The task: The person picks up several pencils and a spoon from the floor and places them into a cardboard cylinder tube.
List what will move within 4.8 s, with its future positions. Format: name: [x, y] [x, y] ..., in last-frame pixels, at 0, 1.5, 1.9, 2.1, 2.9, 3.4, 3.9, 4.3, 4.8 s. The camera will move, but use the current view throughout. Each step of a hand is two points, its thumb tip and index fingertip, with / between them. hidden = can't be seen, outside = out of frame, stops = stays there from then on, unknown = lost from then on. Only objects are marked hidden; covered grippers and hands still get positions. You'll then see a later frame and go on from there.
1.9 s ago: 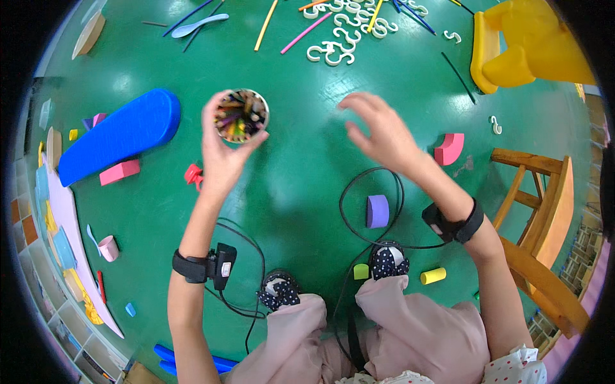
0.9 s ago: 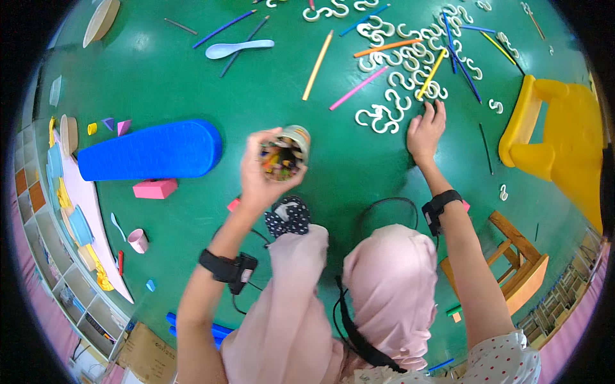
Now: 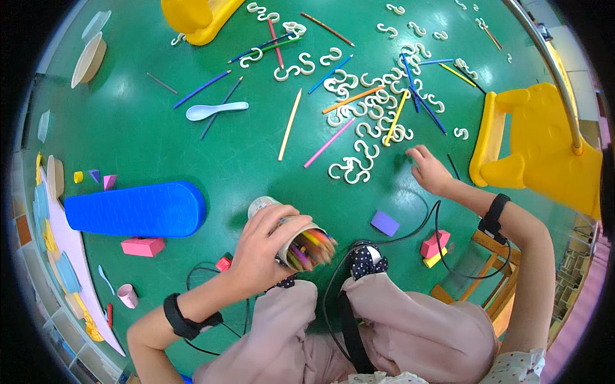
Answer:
cardboard pencil tube: [291, 235] [279, 213] [269, 210] [265, 207] [260, 219] [265, 225] [273, 225] [264, 229] [274, 224]
pink pencil: [329, 143] [329, 143] [329, 143] [328, 145] [291, 188] [289, 205] hidden hidden hidden
pale peach pencil: [289, 125] [289, 125] [289, 125] [289, 125] [289, 125] [289, 125] [289, 125] [297, 127] [300, 135]
left hand: [294, 266]/[310, 230] [287, 236]/[273, 194] [278, 232]/[263, 190] [278, 226]/[258, 188] [271, 236]/[253, 196] [273, 247]/[263, 203] [281, 247]/[272, 201] [271, 253]/[260, 210] [280, 247]/[271, 204]
right hand: [412, 163]/[404, 146] [341, 166]/[335, 152] [348, 143]/[337, 128] [355, 131]/[348, 125] [325, 170]/[330, 158] [317, 197]/[325, 186] [324, 168]/[311, 153] [303, 129]/[297, 122] [326, 125]/[321, 121]

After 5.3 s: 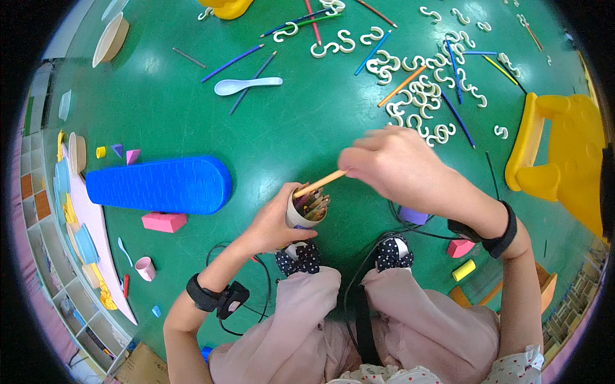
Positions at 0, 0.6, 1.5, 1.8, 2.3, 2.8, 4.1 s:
cardboard pencil tube: [307, 207] [306, 213] [303, 212] [298, 211] [299, 213] [301, 210] [296, 221]
orange pencil: [402, 85] [402, 85] [411, 88] [389, 140] [337, 184] [329, 191] hidden
navy blue pencil: [458, 120] [458, 120] [458, 120] [458, 120] [458, 120] [458, 120] [469, 108]
right hand: [358, 173]/[357, 164] [432, 94]/[419, 71] [441, 90]/[437, 83] [399, 141]/[398, 137] [355, 178]/[346, 161] [349, 202]/[334, 174] [478, 111]/[481, 104]

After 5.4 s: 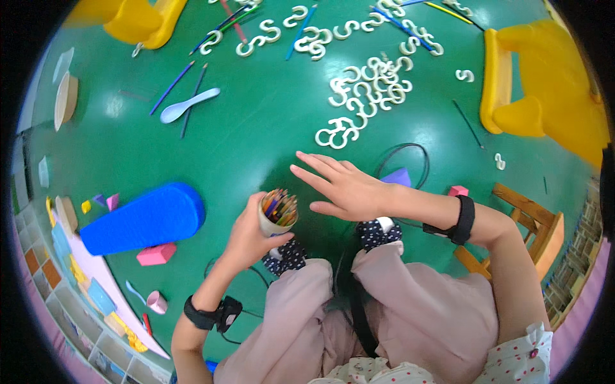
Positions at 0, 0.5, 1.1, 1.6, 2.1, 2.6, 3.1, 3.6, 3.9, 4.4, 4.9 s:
cardboard pencil tube: [278, 214] [262, 224] [274, 222] [273, 218] [275, 219] [277, 218] [280, 220] [274, 220] [271, 222] [271, 219] [274, 216]
dark green pencil: [468, 123] [455, 114] [370, 80] [345, 132] [315, 165] [284, 199] [278, 208] hidden hidden hidden hidden
royal blue pencil: [403, 29] [403, 29] [403, 29] [403, 29] [403, 29] [403, 29] [403, 29] [403, 29] [390, 29] [388, 55] [365, 59]
right hand: [313, 204]/[294, 164] [457, 115]/[459, 110] [383, 95]/[387, 86] [376, 137]/[366, 127] [302, 214]/[290, 208] [306, 183]/[309, 184] [290, 212]/[302, 204] [397, 69]/[396, 53] [407, 59]/[406, 49] [396, 70]/[401, 64] [373, 71]/[378, 63]

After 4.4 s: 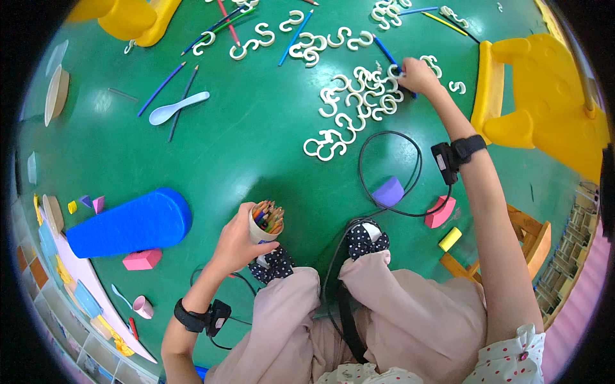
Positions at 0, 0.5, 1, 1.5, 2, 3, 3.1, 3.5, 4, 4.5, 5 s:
cardboard pencil tube: [265, 224] [268, 221] [271, 218] [269, 220] [256, 237] [266, 235] [267, 236] [265, 239] [280, 239] [278, 239] [260, 231]
royal blue pencil: [393, 64] [371, 67] [287, 203] [282, 201] hidden hidden hidden hidden hidden hidden hidden
light blue pencil: [295, 37] [295, 37] [295, 37] [295, 37] [295, 37] [303, 38] [302, 37] [313, 111] [278, 187] [271, 204] [244, 220]
right hand: [399, 80]/[404, 74] [376, 79]/[381, 71] [296, 208]/[289, 202] [311, 151]/[309, 152] [303, 170]/[296, 151] [314, 50]/[319, 41] [315, 50]/[318, 42] [296, 165]/[291, 149] [277, 213]/[273, 208] [276, 222]/[272, 213] [272, 229]/[238, 197]

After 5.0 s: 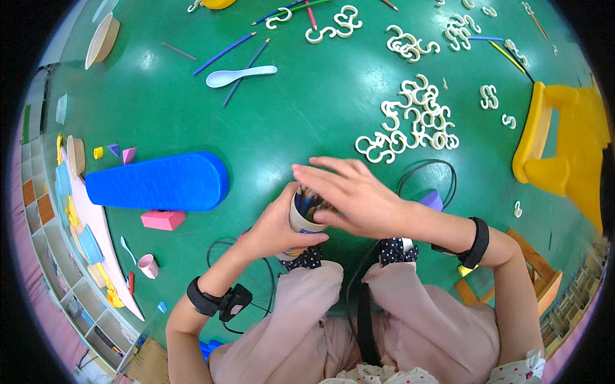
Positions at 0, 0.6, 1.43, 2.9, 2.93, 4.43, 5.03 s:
cardboard pencil tube: [305, 219] [215, 262] [237, 222] [268, 200] [265, 199] [266, 209] [266, 198]
dark teal pencil: [246, 73] [247, 82] [223, 88] hidden hidden hidden hidden
red pencil: [311, 16] [311, 16] [311, 16] [311, 16] [309, 7] [350, 28] hidden
light blue plastic spoon: [239, 74] [239, 74] [200, 105] [198, 145] stops
left hand: [325, 240]/[312, 186] [230, 270]/[213, 240] [249, 249]/[226, 209] [276, 236]/[278, 177] [276, 228]/[275, 175] [280, 228]/[277, 189] [283, 213]/[272, 175]
right hand: [321, 219]/[298, 180] [274, 53]/[270, 45] [254, 62]/[252, 57] [342, 27]/[323, 22] [342, 28]/[323, 23] [358, 47]/[351, 42] [336, 13]/[331, 8]

